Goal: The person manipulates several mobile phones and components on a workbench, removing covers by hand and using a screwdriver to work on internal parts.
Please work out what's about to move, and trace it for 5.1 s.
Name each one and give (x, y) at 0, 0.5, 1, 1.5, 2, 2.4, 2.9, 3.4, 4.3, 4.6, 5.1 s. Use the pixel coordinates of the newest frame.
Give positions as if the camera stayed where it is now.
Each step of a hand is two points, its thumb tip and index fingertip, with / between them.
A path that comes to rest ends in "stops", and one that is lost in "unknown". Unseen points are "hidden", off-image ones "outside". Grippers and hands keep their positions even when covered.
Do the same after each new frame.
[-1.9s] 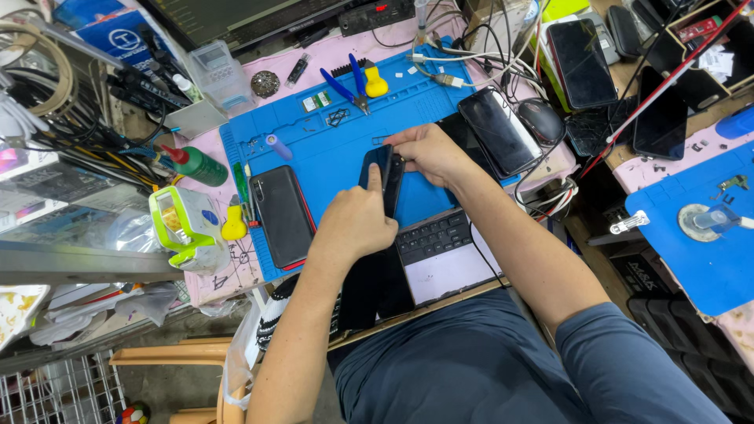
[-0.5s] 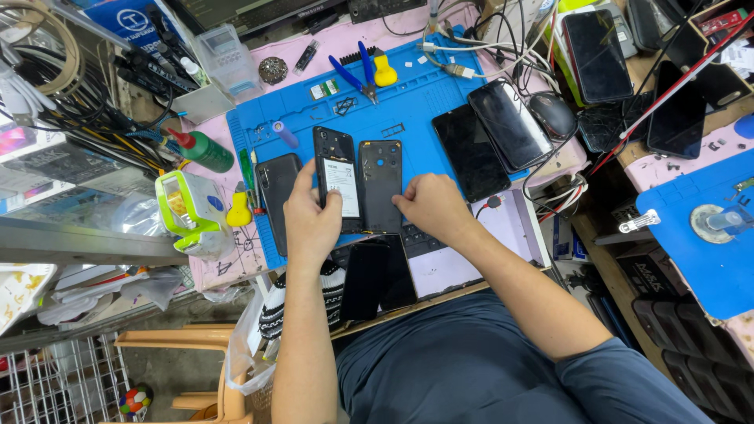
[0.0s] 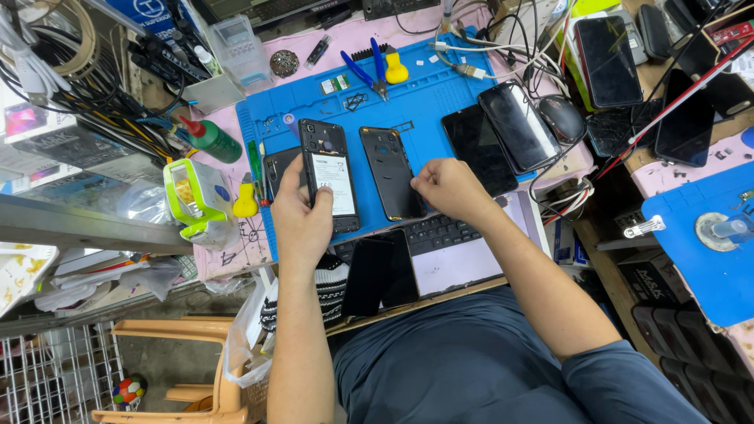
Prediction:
opened black phone with white battery label: (329, 175) (316, 179) (299, 188) (342, 178) (351, 171) (351, 169) (351, 169) (351, 169) (344, 174) (325, 185) (282, 199)
dark phone back cover: (391, 173) (384, 170) (418, 125) (422, 155) (422, 161) (423, 159) (433, 160) (432, 158) (425, 159) (429, 152) (360, 163)
left hand: (327, 187)/(306, 149) (317, 191)/(297, 154) (306, 198)/(285, 164) (344, 184)/(325, 155) (356, 182)/(328, 159) (395, 151)/(391, 140) (418, 142)/(412, 140) (395, 158)/(394, 157) (370, 183)/(307, 148) (354, 192)/(283, 157) (320, 204)/(242, 176)
right hand: (414, 183)/(423, 189) (408, 178)/(418, 181) (444, 132)/(457, 135) (447, 156)/(457, 157) (444, 160)/(450, 155) (442, 165)/(441, 158) (449, 167)/(452, 164) (462, 163)/(464, 162) (456, 205)/(444, 202) (457, 198)/(444, 193) (387, 208)/(378, 202)

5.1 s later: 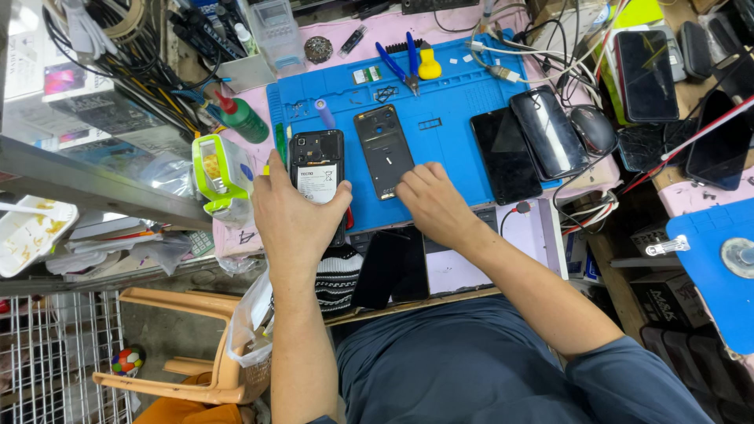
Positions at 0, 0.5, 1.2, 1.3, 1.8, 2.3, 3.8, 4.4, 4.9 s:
opened black phone with white battery label: (318, 179) (335, 170) (456, 163) (454, 166) (441, 174) (436, 168) (432, 165) (431, 167) (434, 178)
stacked black and red phone cases: (348, 214) (348, 214) (348, 214) (348, 214) (323, 184) (321, 183) (324, 174) stops
left hand: (346, 189)/(270, 153) (365, 174)/(290, 140) (477, 170)/(423, 133) (458, 170)/(409, 140) (356, 217)/(311, 195) (354, 217)/(307, 196) (444, 207)/(425, 169) (281, 192)/(283, 172) (292, 181)/(294, 166)
right hand: (410, 200)/(402, 193) (394, 215)/(376, 207) (468, 222)/(479, 192) (463, 228)/(472, 194) (462, 220)/(458, 201) (466, 217)/(457, 206) (438, 218)/(441, 166) (428, 219)/(440, 179) (414, 228)/(437, 193)

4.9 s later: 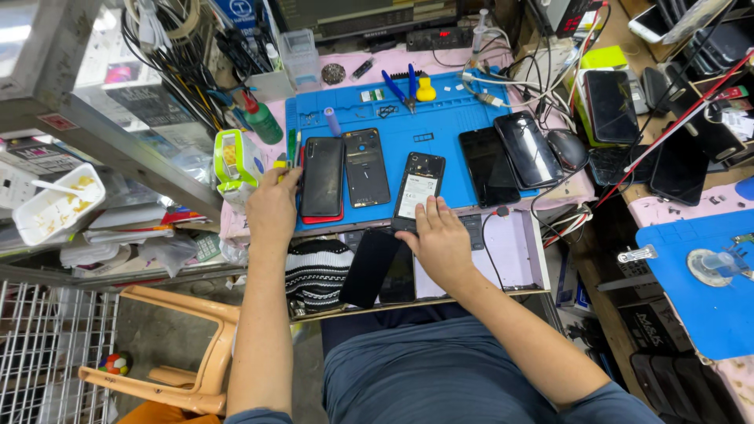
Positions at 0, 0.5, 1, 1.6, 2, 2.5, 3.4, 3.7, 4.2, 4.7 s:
red-capped precision screwdriver: (297, 157) (285, 170) (397, 204) (496, 178) (482, 156) (479, 160) (468, 172) (469, 173) (465, 184) (464, 183)
left hand: (294, 186)/(297, 173) (291, 186)/(286, 180) (407, 221)/(397, 212) (500, 328)/(541, 298) (458, 298)/(497, 239) (427, 240)/(394, 208) (396, 237)/(384, 200) (394, 235)/(381, 203) (420, 228)/(425, 206) (427, 225)/(430, 203)
right hand: (398, 235)/(420, 205) (405, 242)/(415, 213) (425, 232)/(425, 200) (490, 182)/(515, 142) (481, 153)/(486, 132) (478, 156)/(485, 132) (468, 169)/(469, 144) (469, 170)/(471, 145) (467, 183)/(467, 159) (465, 181)/(465, 158)

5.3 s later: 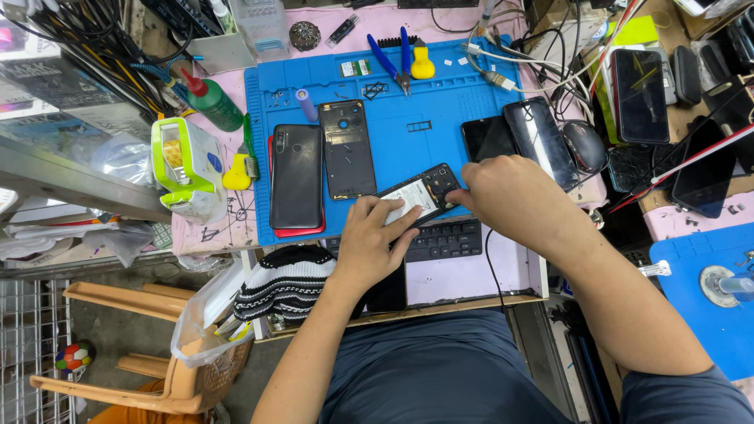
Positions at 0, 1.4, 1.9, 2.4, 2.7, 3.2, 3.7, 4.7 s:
opened black phone with white battery label: (416, 198) (414, 198) (412, 198) (418, 199) (418, 199) (418, 199) (418, 199) (431, 188)
red-capped precision screwdriver: (454, 200) (450, 198) (450, 197) (457, 198) (462, 197) (470, 190) (467, 193) (476, 190)
small black SIM tray: (419, 126) (419, 126) (419, 126) (419, 126) (424, 127) hidden hidden (381, 122)
left hand: (414, 234)/(420, 211) (415, 234)/(419, 210) (415, 233)/(419, 210) (414, 203)/(413, 192) (419, 133)/(413, 126) (390, 118)/(378, 120) (391, 123)/(387, 112) (448, 208)/(443, 199)
right hand: (453, 201)/(481, 193) (452, 191)/(461, 183) (456, 197)/(462, 188) (461, 201)/(462, 190) (453, 211)/(458, 187) (458, 195)/(467, 180) (460, 194)/(466, 182) (471, 196)/(471, 184)

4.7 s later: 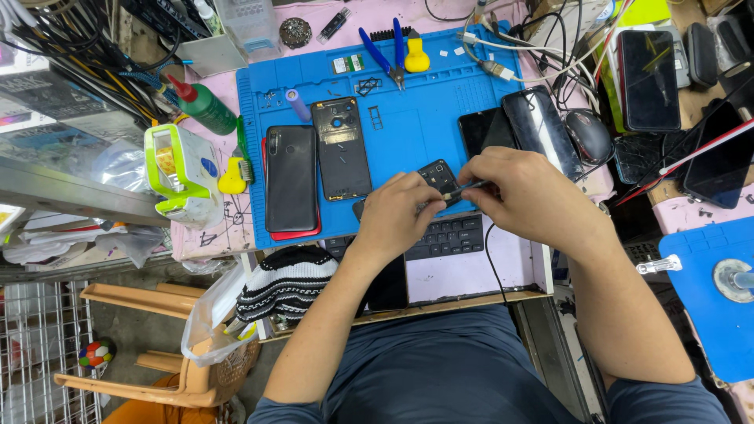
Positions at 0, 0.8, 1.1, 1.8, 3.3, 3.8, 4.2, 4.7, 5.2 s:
opened black phone with white battery label: (422, 188) (425, 198) (425, 198) (425, 198) (419, 198) stops
red-capped precision screwdriver: (469, 188) (508, 164) (508, 169) (513, 167) (464, 194) (461, 188) (461, 188) (462, 190) (456, 197)
left hand: (444, 206)/(439, 196) (414, 103)/(427, 94) (452, 136)/(449, 112) (424, 163)/(441, 156) (431, 225)/(418, 177) (426, 221)/(414, 175) stops
right hand: (465, 195)/(464, 182) (507, 171)/(510, 147) (506, 177)/(509, 157) (504, 173)/(521, 160) (465, 189)/(498, 183) (452, 202)/(467, 178) (453, 199)/(449, 165) (454, 199)/(459, 179) (456, 190)/(459, 183)

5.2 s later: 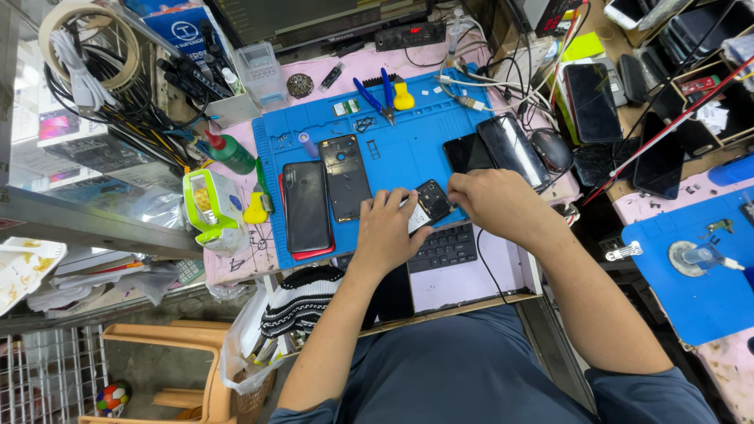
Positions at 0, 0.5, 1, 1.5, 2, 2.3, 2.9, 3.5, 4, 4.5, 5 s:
red-capped precision screwdriver: (455, 205) (473, 189) (495, 172) (505, 175) (476, 187) (475, 186) (459, 188) (457, 192) (459, 194) (460, 190) (463, 188)
left hand: (429, 232)/(414, 193) (439, 216)/(437, 189) (423, 152)/(422, 149) (412, 128)/(419, 124) (432, 230)/(403, 191) stops
right hand: (454, 199)/(456, 193) (476, 196)/(478, 186) (497, 178)/(501, 172) (504, 182)/(507, 174) (476, 190)/(484, 183) (475, 189)/(480, 183) (458, 186)/(458, 176) (461, 190)/(458, 182) (462, 189)/(487, 187) (462, 189)/(457, 177) (477, 190)/(449, 178)

